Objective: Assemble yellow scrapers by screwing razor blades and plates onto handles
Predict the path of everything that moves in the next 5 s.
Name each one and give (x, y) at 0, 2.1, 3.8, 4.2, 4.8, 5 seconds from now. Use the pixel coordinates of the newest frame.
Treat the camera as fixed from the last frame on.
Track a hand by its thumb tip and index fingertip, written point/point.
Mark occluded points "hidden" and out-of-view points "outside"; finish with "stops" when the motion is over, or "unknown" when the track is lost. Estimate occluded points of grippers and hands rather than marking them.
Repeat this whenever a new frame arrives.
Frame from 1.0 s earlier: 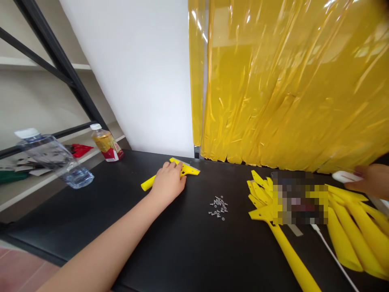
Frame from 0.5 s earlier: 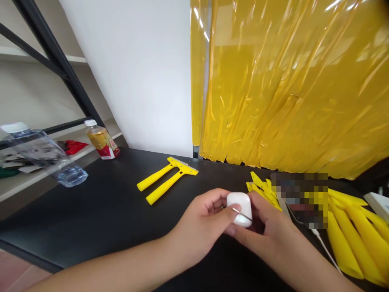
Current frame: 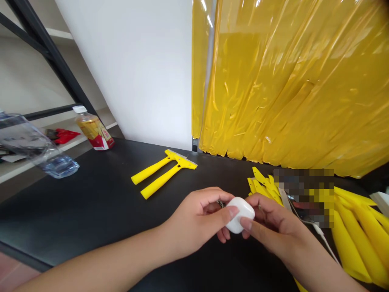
white earbud case: (239, 215) (233, 225) (215, 190) (216, 189) (219, 197) (220, 199)
white earbud: hidden hidden hidden hidden (188, 199) (233, 190)
small screwdriver: hidden hidden hidden hidden (263, 168) (278, 194)
left hand: (241, 209)/(245, 213) (239, 206)/(233, 218) (216, 176)/(220, 184) (217, 177)/(220, 184) unknown

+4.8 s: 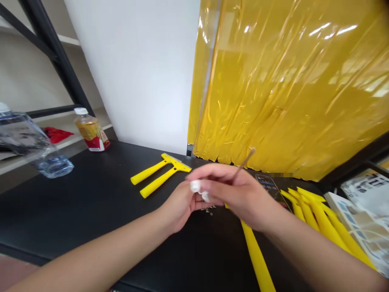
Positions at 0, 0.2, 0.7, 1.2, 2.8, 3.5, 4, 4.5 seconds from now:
white earbud: (195, 186) (223, 186) (218, 196) (214, 198) hidden hidden hidden hidden
small screwdriver: (242, 165) (254, 188) (234, 214) (235, 208) (279, 173) (272, 184) (265, 193) (282, 193)
right hand: (194, 191)/(185, 186) (222, 187)/(220, 184) (220, 199)/(223, 204) (219, 205)/(216, 186) (277, 174)/(277, 169) (283, 182)/(266, 180) (285, 182)/(268, 177) (285, 188)/(266, 176)

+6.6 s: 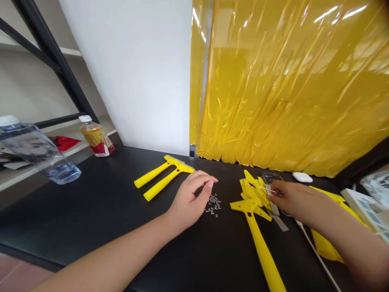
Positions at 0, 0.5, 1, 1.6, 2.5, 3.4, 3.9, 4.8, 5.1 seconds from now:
small screwdriver: (272, 191) (255, 218) (258, 218) (255, 198) (260, 224) (254, 195) (255, 191) (259, 205) (258, 217)
yellow scraper handle: (259, 241) (260, 240) (245, 237) (206, 228) (205, 223) (205, 216) (201, 225) (203, 230) (206, 233)
steel razor blade: hidden hidden hidden (249, 190) (249, 190) (243, 188) (243, 191) (238, 189) (237, 193)
left hand: (213, 183)/(219, 185) (215, 184)/(222, 186) (231, 200)/(239, 206) (220, 194)/(220, 197) (222, 198)/(223, 196) (223, 199)/(224, 198) (226, 200)/(226, 199) (231, 206)/(231, 207) (235, 212)/(234, 213)
right hand: (271, 193)/(276, 196) (249, 220)/(266, 227) (238, 224)/(233, 240) (256, 198)/(250, 188) (264, 222)/(264, 226) (251, 196)/(252, 196) (251, 196)/(255, 200) (249, 202)/(249, 205) (247, 205)/(236, 188)

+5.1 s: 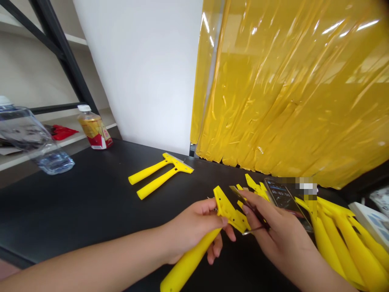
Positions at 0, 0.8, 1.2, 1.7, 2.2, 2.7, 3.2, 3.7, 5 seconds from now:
small screwdriver: (260, 227) (255, 218) (253, 216) (269, 217) (262, 226) (257, 225) (257, 222) (252, 228) (240, 236)
yellow scraper handle: (202, 242) (203, 249) (200, 251) (194, 243) (191, 234) (191, 235) (194, 252) (194, 255) (191, 220)
steel razor blade: (241, 197) (239, 213) (240, 217) (233, 210) (224, 200) (225, 203) (232, 220) (248, 230) (218, 177)
yellow clamp plate: (252, 225) (252, 225) (252, 225) (252, 225) (249, 224) (254, 233) (241, 229) (235, 232) (214, 185)
left hand: (235, 218)/(234, 219) (239, 218)/(239, 229) (239, 221)/(236, 237) (230, 206)/(228, 231) (223, 196)/(223, 218) (223, 196)/(223, 216) (233, 222)/(233, 247) (241, 240)/(231, 250) (215, 186)/(214, 196)
right hand: (248, 212)/(237, 193) (238, 213)/(245, 227) (235, 217)/(245, 232) (247, 212)/(244, 217) (256, 226)/(255, 220) (245, 226)/(261, 239) (237, 222)/(236, 223) (231, 224)/(236, 228) (231, 227)/(220, 222)

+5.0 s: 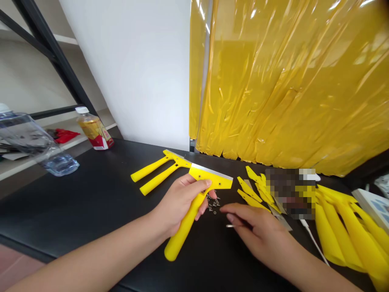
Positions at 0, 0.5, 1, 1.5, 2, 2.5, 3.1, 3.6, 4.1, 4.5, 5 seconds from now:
small screwdriver: (239, 225) (228, 229) (259, 207) (260, 211) (262, 213) (249, 189) (235, 214) (238, 215) (241, 216) (242, 216) (246, 215)
yellow scraper handle: (191, 213) (193, 218) (203, 234) (201, 229) (195, 223) (186, 211) (188, 216) stops
steel razor blade: (212, 171) (217, 177) (230, 193) (226, 188) (218, 180) (203, 167) (205, 172) stops
yellow clamp plate: (211, 179) (215, 186) (228, 202) (223, 196) (217, 188) (202, 174) (205, 179) stops
left hand: (213, 180)/(212, 189) (217, 187)/(215, 198) (228, 203)/(227, 215) (223, 197)/(222, 208) (217, 190)/(215, 210) (205, 176)/(202, 192) (210, 181)/(205, 196) stops
right hand: (231, 218)/(220, 214) (229, 223)/(226, 226) (241, 206)/(243, 215) (246, 203)/(251, 215) (249, 201)/(240, 203) (246, 195)/(243, 181) (236, 223)/(228, 214) (238, 223)/(231, 215) (241, 222)/(233, 215) (240, 223)/(233, 216) (243, 219)/(238, 215)

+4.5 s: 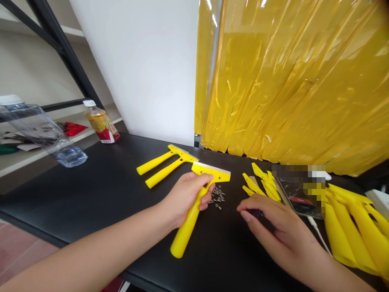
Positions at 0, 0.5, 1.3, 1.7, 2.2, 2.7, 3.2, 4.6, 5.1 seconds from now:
small screwdriver: (248, 212) (253, 211) (251, 210) (272, 206) (273, 207) (274, 209) (268, 207) (263, 209) (260, 205)
yellow scraper handle: (193, 210) (193, 211) (194, 212) (193, 213) (194, 217) (194, 219) (193, 218) (192, 217) (191, 215)
steel razor blade: (211, 167) (213, 168) (214, 169) (216, 174) (221, 178) (224, 181) (223, 181) (221, 179) (219, 177)
yellow clamp plate: (211, 174) (212, 175) (213, 176) (215, 180) (219, 185) (222, 189) (220, 187) (218, 185) (216, 182)
small metal screw: (220, 208) (224, 211) (224, 211) (227, 197) (228, 192) (230, 195) (229, 194) (227, 193) (225, 190)
left hand: (215, 177)/(211, 191) (217, 178)/(211, 190) (218, 179)/(212, 189) (220, 182)/(213, 195) (225, 187)/(215, 202) (226, 192)/(217, 206) (224, 190)/(216, 206) (222, 190)/(214, 204) (220, 186)/(211, 198)
right hand: (246, 218)/(239, 211) (249, 214)/(244, 210) (248, 216)/(242, 212) (270, 211)/(263, 202) (271, 212)/(265, 202) (269, 216)/(264, 207) (267, 216)/(267, 215) (267, 219)/(272, 219) (265, 212)/(268, 210)

